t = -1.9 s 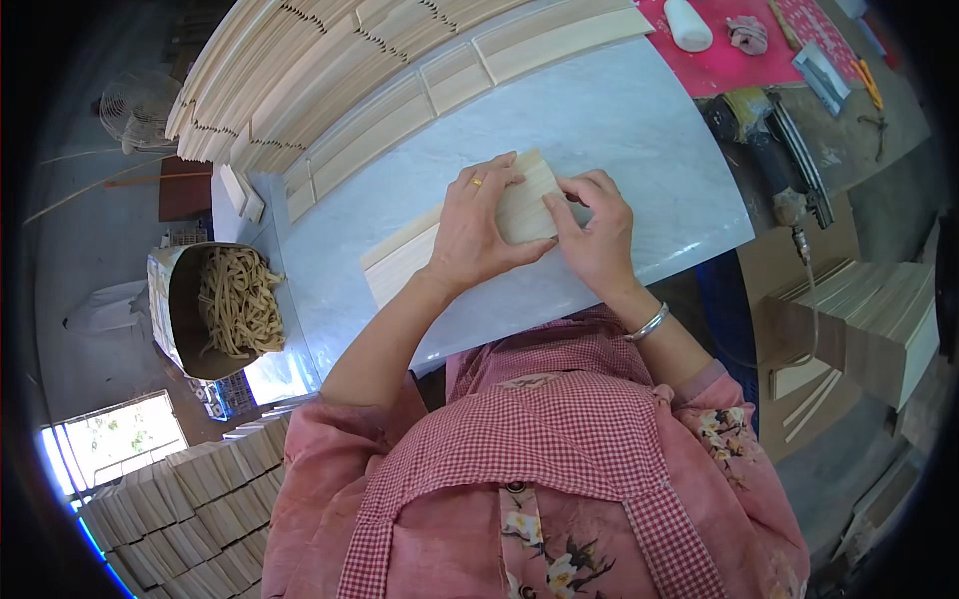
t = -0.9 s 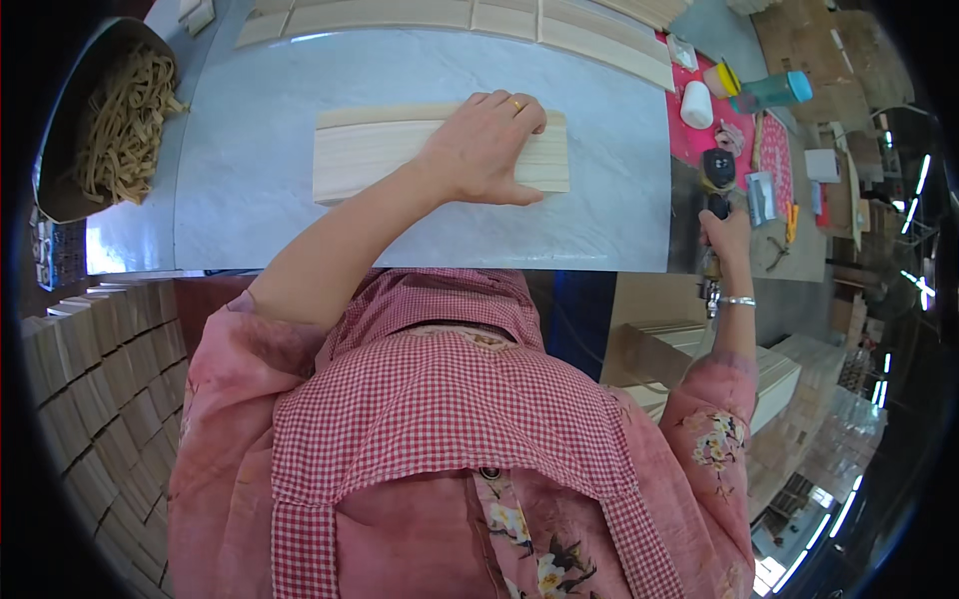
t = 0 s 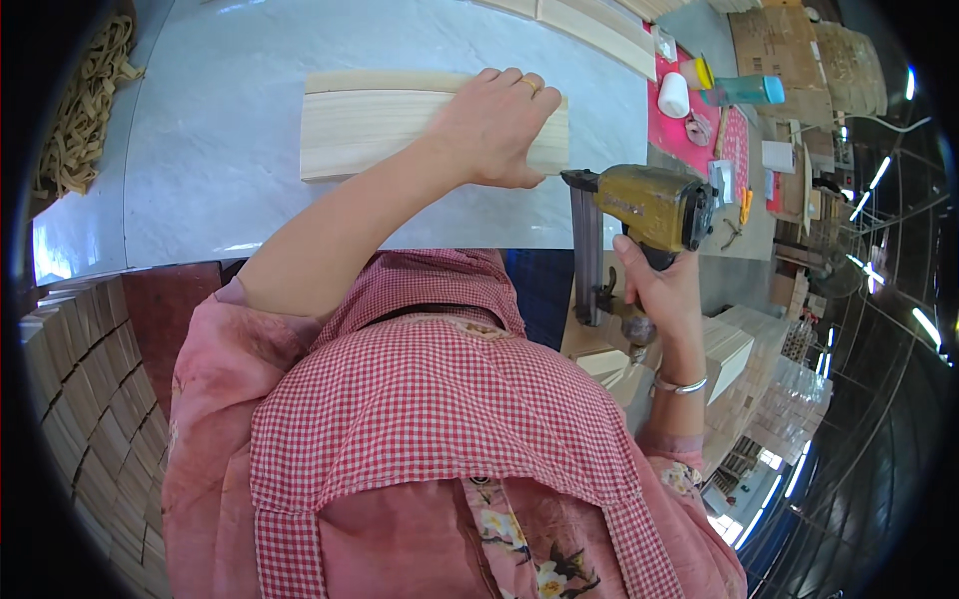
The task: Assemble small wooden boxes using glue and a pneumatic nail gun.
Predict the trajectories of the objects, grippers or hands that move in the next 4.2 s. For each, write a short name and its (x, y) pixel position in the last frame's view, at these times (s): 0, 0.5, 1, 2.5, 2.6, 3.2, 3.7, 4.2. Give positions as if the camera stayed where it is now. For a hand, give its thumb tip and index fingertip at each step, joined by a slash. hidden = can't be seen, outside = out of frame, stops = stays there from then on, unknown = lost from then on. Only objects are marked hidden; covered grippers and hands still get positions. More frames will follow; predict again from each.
closed wooden box: (430, 124) (429, 127) (428, 127) (443, 127) (443, 127) (498, 115) stops
yellow pneumatic nail gun: (641, 210) (643, 189) (643, 168) (654, 125) (658, 134) (639, 177) stops
left hand: (531, 157)/(541, 104) (531, 160)/(540, 106) (529, 163)/(538, 108) (474, 176)/(484, 62) (431, 175)/(441, 60) (438, 145)/(452, 68) (444, 142)/(454, 69) (423, 146)/(437, 63)

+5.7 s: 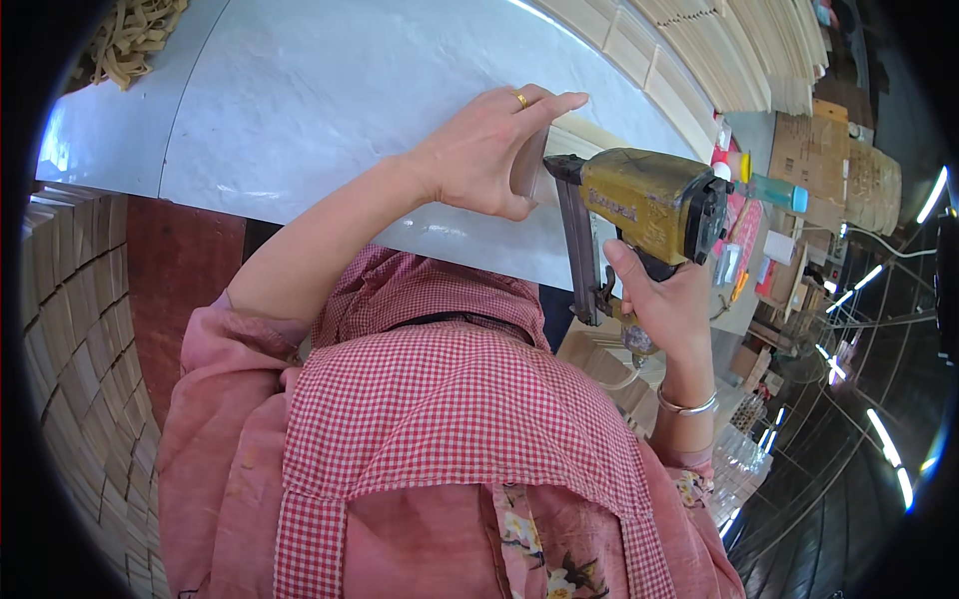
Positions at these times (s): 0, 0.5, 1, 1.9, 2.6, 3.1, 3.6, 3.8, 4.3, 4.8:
closed wooden box: (596, 162) (591, 148) (582, 173) (576, 173) (577, 174) (574, 176) (573, 175) (574, 175) (588, 177) (607, 177)
yellow pneumatic nail gun: (640, 207) (649, 199) (675, 182) (665, 161) (665, 158) (664, 157) (667, 156) (667, 156) (674, 144) (722, 192)
left hand: (516, 195)/(582, 102) (515, 188)/(546, 93) (550, 159)/(530, 101) (520, 211)/(548, 116) (552, 153)/(536, 121) (545, 136)/(530, 123) (541, 135)/(522, 118) (540, 137)/(522, 117) (536, 135)/(518, 113) (597, 209)/(630, 144)
right hand: (613, 250)/(626, 227) (623, 245)/(638, 220) (650, 211)/(659, 213) (643, 202)/(659, 175) unknown

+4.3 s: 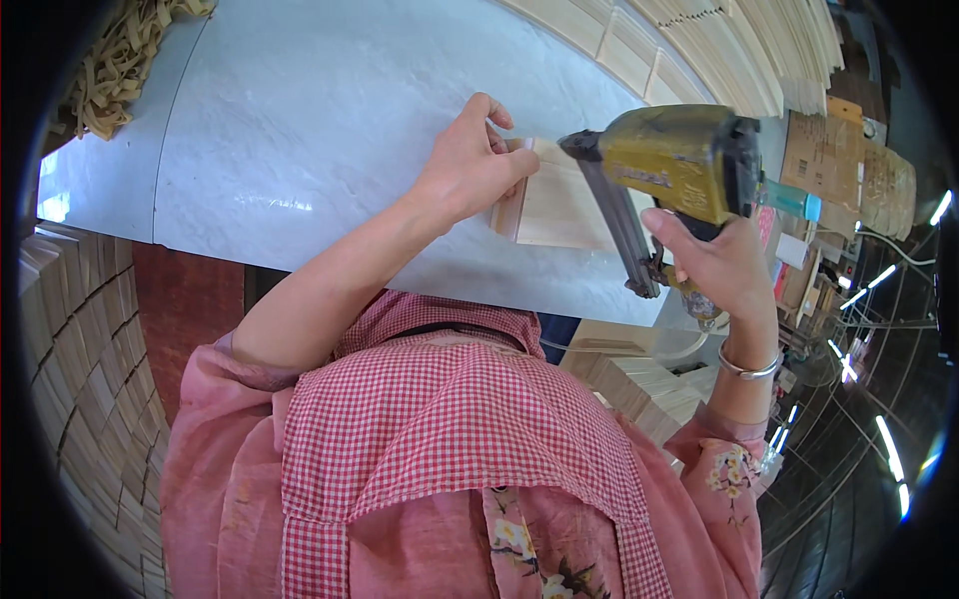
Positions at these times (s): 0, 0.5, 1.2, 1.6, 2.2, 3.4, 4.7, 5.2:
closed wooden box: (577, 202) (598, 199) (596, 201) (600, 204) (597, 137) hidden hidden hidden
yellow pneumatic nail gun: (670, 168) (719, 211) (701, 207) (716, 212) (679, 255) hidden hidden (694, 275)
left hand: (521, 159)/(504, 132) (590, 231)/(625, 162) (589, 232)/(620, 168) (588, 236)/(619, 170) (562, 174)/(544, 116) unknown
right hand: (653, 216)/(672, 190) (705, 245)/(711, 241) (693, 239)/(696, 239) (705, 247)/(708, 245) (671, 286)/(695, 275) (466, 211)/(484, 169) (476, 238)/(477, 198) (554, 211)/(584, 178)

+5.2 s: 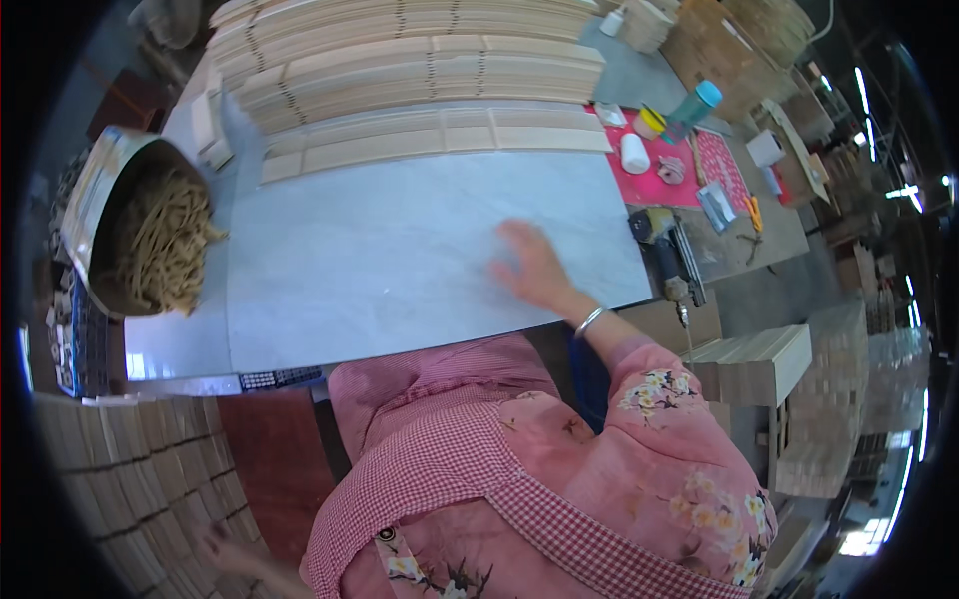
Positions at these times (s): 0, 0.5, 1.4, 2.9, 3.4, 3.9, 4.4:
crumpled pink rag: (670, 169) (686, 181) hidden (676, 192) stops
grooved folding wooden frame strip: (437, 138) (437, 138) (437, 138) (433, 175) (421, 177) (416, 227) (407, 239)
left hand: (201, 548)/(195, 539) (242, 410)/(241, 396) (280, 410)/(274, 400) (291, 198)/(293, 162) (277, 248)/(279, 239) (305, 271)/(308, 245) (326, 269)/(327, 248)
right hand: (497, 266)/(500, 231) (666, 182)/(675, 171) (340, 347)/(317, 322) (572, 188)/(568, 178) (570, 187)/(571, 182) (484, 249)/(473, 238) (417, 285)/(427, 267)

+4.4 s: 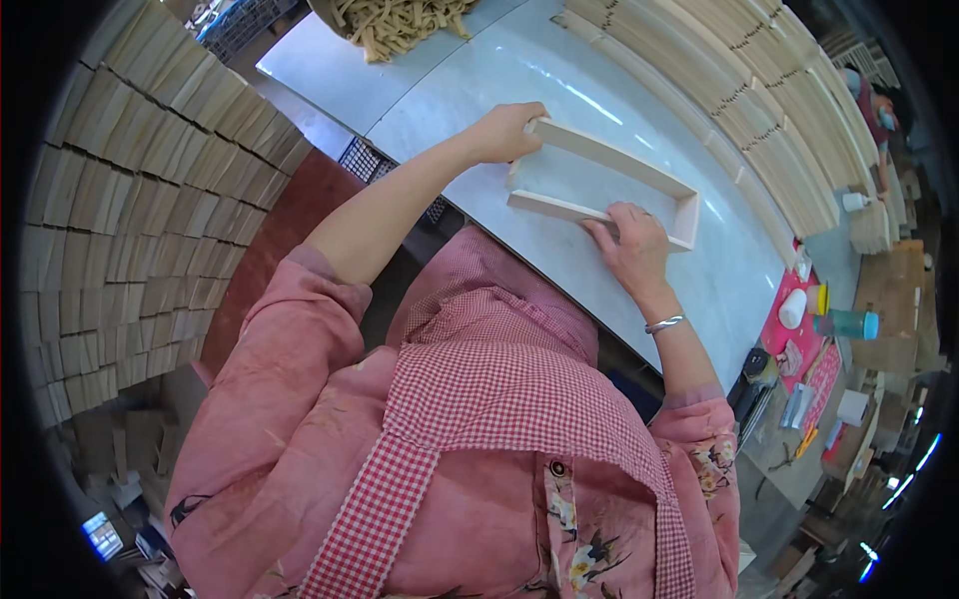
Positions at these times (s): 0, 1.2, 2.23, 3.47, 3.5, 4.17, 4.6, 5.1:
grooved folding wooden frame strip: (602, 186) (612, 191) (606, 204) (614, 214) (614, 215) (611, 210) stops
tan rubber band: hidden hidden (516, 53) hidden hidden (585, 226) (591, 249) hidden
left hand: (527, 141)/(541, 127) (514, 197)/(533, 130) (523, 221)/(538, 144) (517, 225)/(541, 140) (517, 225)/(542, 143) (519, 214)/(541, 143) (508, 215)/(530, 142) (510, 186)/(512, 172)
right hand: (588, 225)/(609, 221) (515, 182)/(540, 188) (555, 49)/(561, 53) (540, 145)/(545, 145) (539, 150)/(546, 150) (613, 282)/(614, 278) (695, 268)/(703, 238) (689, 275)/(691, 252)

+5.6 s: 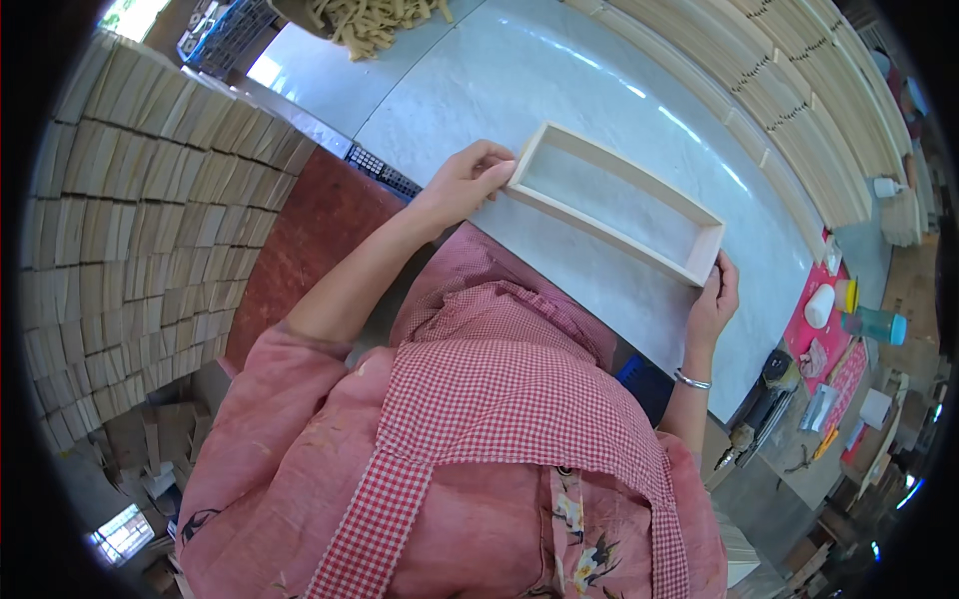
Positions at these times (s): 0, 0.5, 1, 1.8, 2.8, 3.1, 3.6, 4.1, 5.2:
grooved folding wooden frame strip: (617, 204) (616, 206) (627, 204) (637, 208) (652, 212) (652, 212) (652, 212) (650, 206) (641, 197)
white glue bottle with red nozzle: (820, 305) (820, 305) (820, 305) (820, 305) (820, 294) (839, 312) (728, 279) (646, 219) (705, 206)
left hand: (509, 175)/(513, 168) (494, 191)/(504, 170) (508, 167)/(511, 159) (522, 203)/(550, 121) (478, 150)/(472, 160) (485, 154)/(480, 174) (612, 292)/(632, 265) (611, 298)/(625, 266) (611, 296)/(622, 266)
right hand: (711, 270)/(714, 247) (701, 281)/(702, 260) (723, 278)/(717, 258) (693, 301)/(734, 237) (804, 292)/(818, 305) (828, 307)/(834, 323) (730, 286)/(748, 276) (647, 225)/(681, 206) (696, 209)/(737, 200)

